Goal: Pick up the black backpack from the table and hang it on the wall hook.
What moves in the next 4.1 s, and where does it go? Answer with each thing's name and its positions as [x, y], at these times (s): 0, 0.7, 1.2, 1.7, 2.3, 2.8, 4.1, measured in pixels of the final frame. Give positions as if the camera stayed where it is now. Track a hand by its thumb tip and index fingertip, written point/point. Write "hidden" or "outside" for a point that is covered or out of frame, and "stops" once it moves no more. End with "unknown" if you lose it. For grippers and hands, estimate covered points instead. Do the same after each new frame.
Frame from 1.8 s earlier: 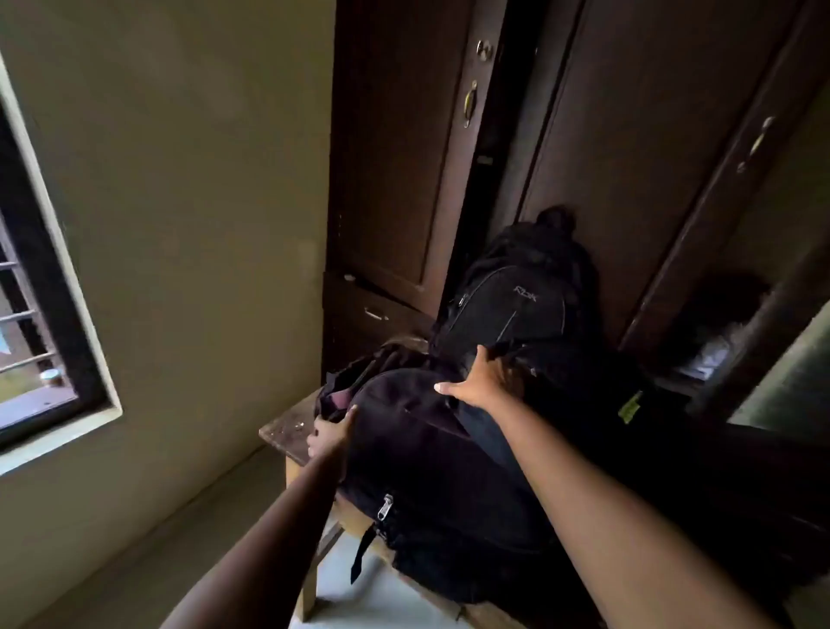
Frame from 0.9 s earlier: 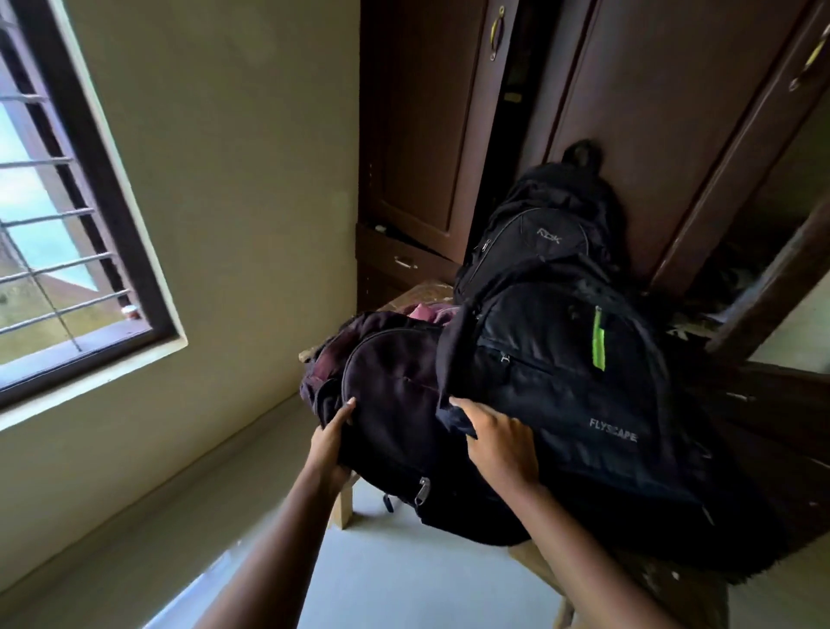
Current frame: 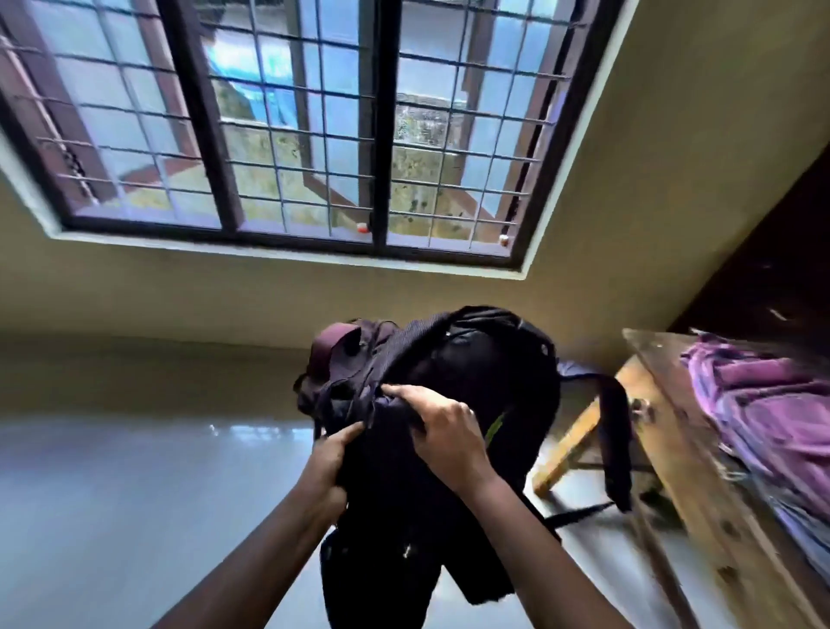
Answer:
dark backpack with maroon handle: [363, 460] outside outside outside outside outside outside
black backpack with green zipper pull: [480, 402] [88, 388] [9, 316] outside [81, 439] [81, 439] hidden
left hand: [376, 424]/[391, 422] outside outside outside outside outside outside
right hand: [412, 422]/[386, 386] [36, 353]/outside outside outside outside outside outside

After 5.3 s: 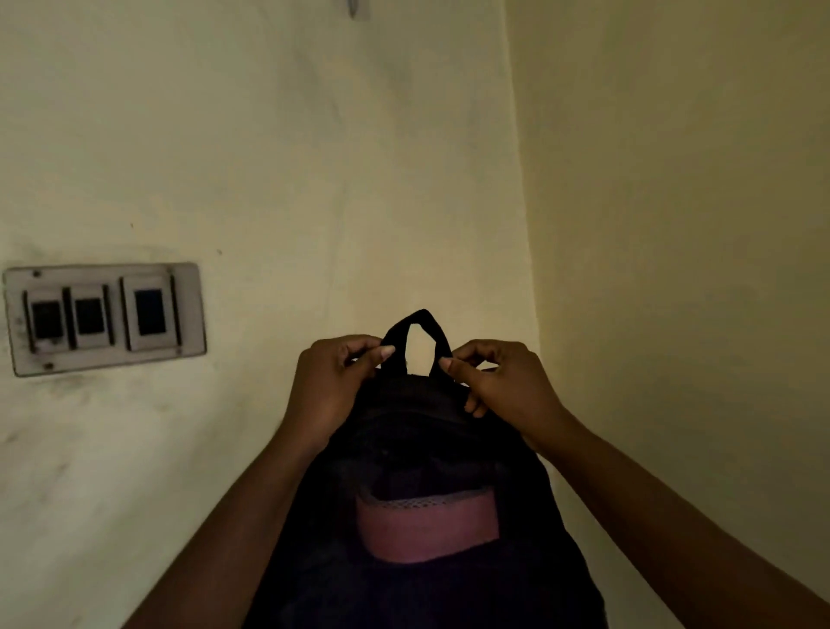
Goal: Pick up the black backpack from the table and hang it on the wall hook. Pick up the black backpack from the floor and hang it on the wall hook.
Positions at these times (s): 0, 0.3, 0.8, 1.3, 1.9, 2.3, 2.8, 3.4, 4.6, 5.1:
dark backpack with maroon handle: [425, 519] [433, 397] [384, 242] [372, 170] [374, 185] [381, 202] [382, 263] [152, 255] hidden hidden
left hand: [388, 342]/[395, 353] [373, 265]/[379, 275] [345, 80]/[344, 100] outside/[332, 13] [345, 25]/[324, 35] [346, 25]/[336, 65] [315, 44]/[322, 66] [166, 470]/[294, 438] unknown
right hand: [440, 353]/[444, 364] [421, 266]/[422, 275] [393, 103]/[394, 112] [387, 18]/[390, 26] [378, 45]/[379, 54] [409, 34]/[399, 44] [428, 53]/[429, 89] [576, 546]/[578, 510] unknown

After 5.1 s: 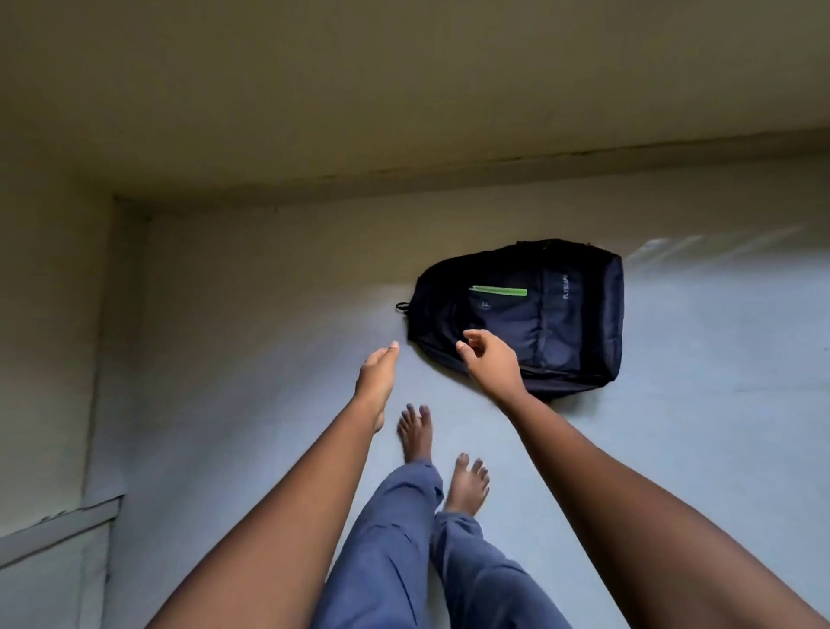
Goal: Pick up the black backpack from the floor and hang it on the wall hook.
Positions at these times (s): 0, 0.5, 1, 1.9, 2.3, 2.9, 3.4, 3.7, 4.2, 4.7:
black backpack with green zipper pull: [519, 315] [527, 320] [503, 320] [321, 455] [398, 397] [400, 370] [345, 386] [219, 414] outside hidden
left hand: [395, 343]/[390, 348] [407, 311]/[403, 322] [409, 310]/[409, 318] outside [233, 433]/[253, 416] [300, 471]/[303, 469] [269, 450]/[281, 445] [195, 405]/[217, 408] outside unknown
right hand: [457, 343]/[464, 335] [424, 330]/[443, 310] [444, 321]/[443, 328] [302, 340]/[299, 369] [309, 428]/[308, 430] [327, 464]/[344, 450] [293, 404]/[299, 422] [194, 379]/[211, 392] outside unknown

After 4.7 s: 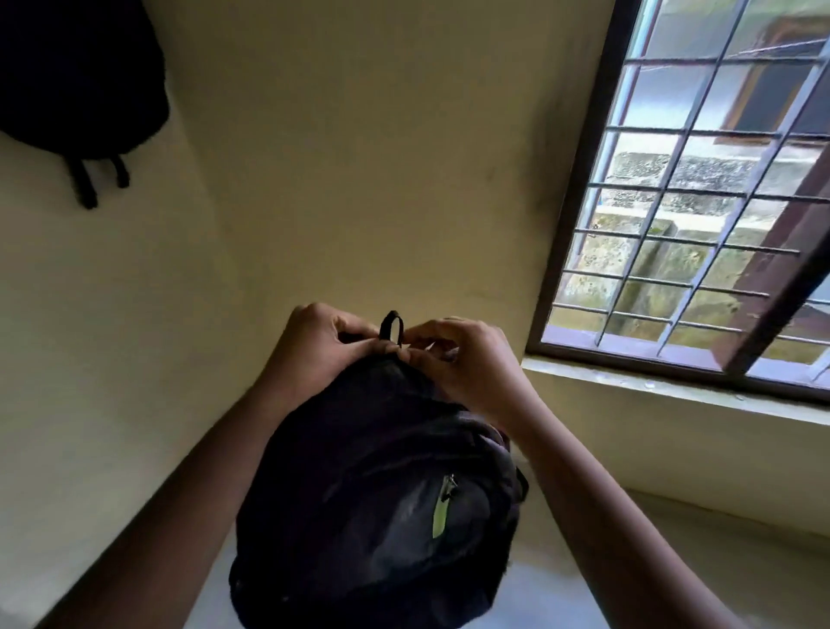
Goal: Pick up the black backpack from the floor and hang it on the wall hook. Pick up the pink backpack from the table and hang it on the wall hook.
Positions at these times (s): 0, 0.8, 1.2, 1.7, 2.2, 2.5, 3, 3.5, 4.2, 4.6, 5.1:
black backpack with green zipper pull: [383, 506] [435, 227] [470, 126] outside outside outside outside outside outside outside hidden
left hand: [394, 343]/[392, 342] [439, 95]/[431, 91] outside outside outside outside outside outside outside/[596, 5] outside outside
right hand: [400, 348]/[400, 335] [452, 87]/[451, 90] outside outside outside outside outside outside outside outside outside

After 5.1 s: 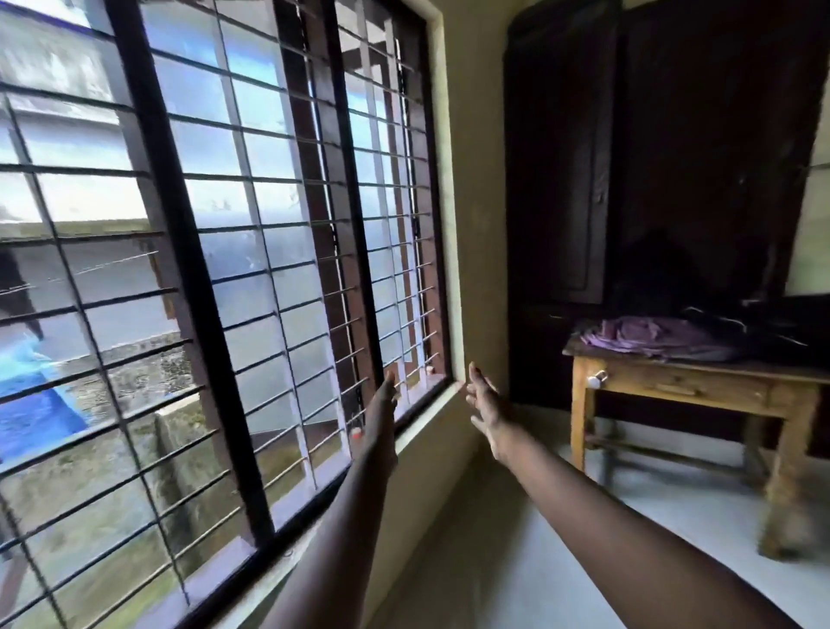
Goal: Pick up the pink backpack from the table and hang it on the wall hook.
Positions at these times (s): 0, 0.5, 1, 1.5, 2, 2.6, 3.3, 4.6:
pink backpack: [648, 337] [648, 337] [648, 337] [648, 337] [661, 339] [674, 345] [717, 416] outside
black "Good Friends" bag: [759, 331] [759, 331] [759, 331] [759, 331] [763, 325] [767, 327] [767, 373] outside
left hand: [393, 376]/[403, 374] [568, 345]/[572, 355] [663, 331]/[664, 343] [677, 331]/[677, 342] [677, 341]/[659, 363] [688, 350]/[675, 355] [721, 418]/[725, 417] outside
right hand: [468, 363]/[465, 373] [628, 329]/[623, 338] [719, 316]/[720, 323] [731, 319]/[736, 321] [720, 334]/[723, 326] [737, 331]/[728, 327] [750, 391]/[728, 391] outside

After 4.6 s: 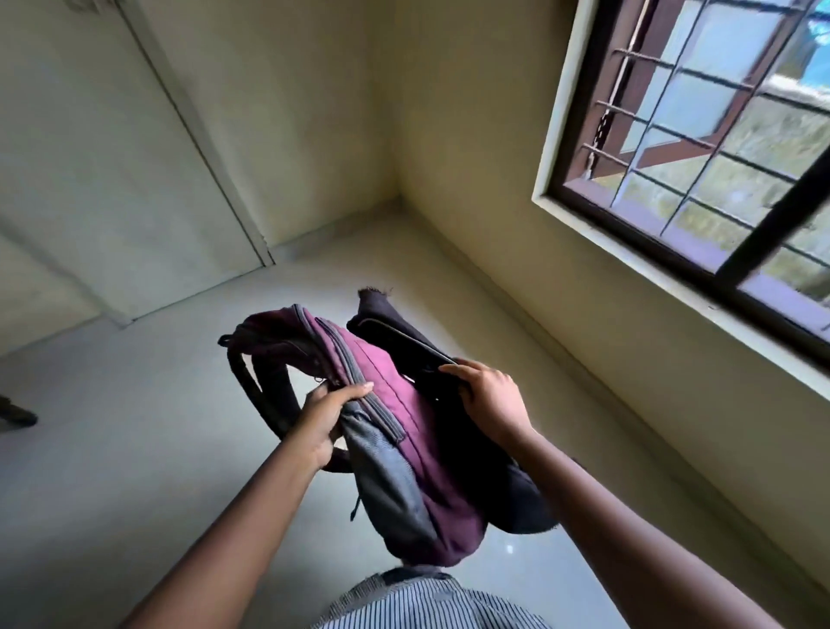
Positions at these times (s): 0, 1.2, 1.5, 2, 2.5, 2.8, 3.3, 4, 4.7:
pink backpack: [379, 428] [352, 189] [336, 159] [282, 151] [290, 129] [292, 135] [307, 173] [276, 137] [264, 89]
black "Good Friends" bag: [460, 421] [343, 228] stops
left hand: [373, 387]/[364, 384] [363, 182]/[358, 184] [339, 155]/[344, 161] [303, 93]/[305, 115] [294, 143]/[299, 134] [289, 116]/[288, 127] [312, 133]/[310, 137] [274, 110]/[275, 118] [272, 28]/[274, 37]
right hand: [460, 385]/[438, 364] [346, 144]/[364, 153] [343, 129]/[353, 139] [294, 110]/[304, 136] [310, 93]/[310, 112] [314, 116]/[313, 121] [315, 131]/[315, 136] [301, 129]/[305, 137] [282, 36]/[287, 42]

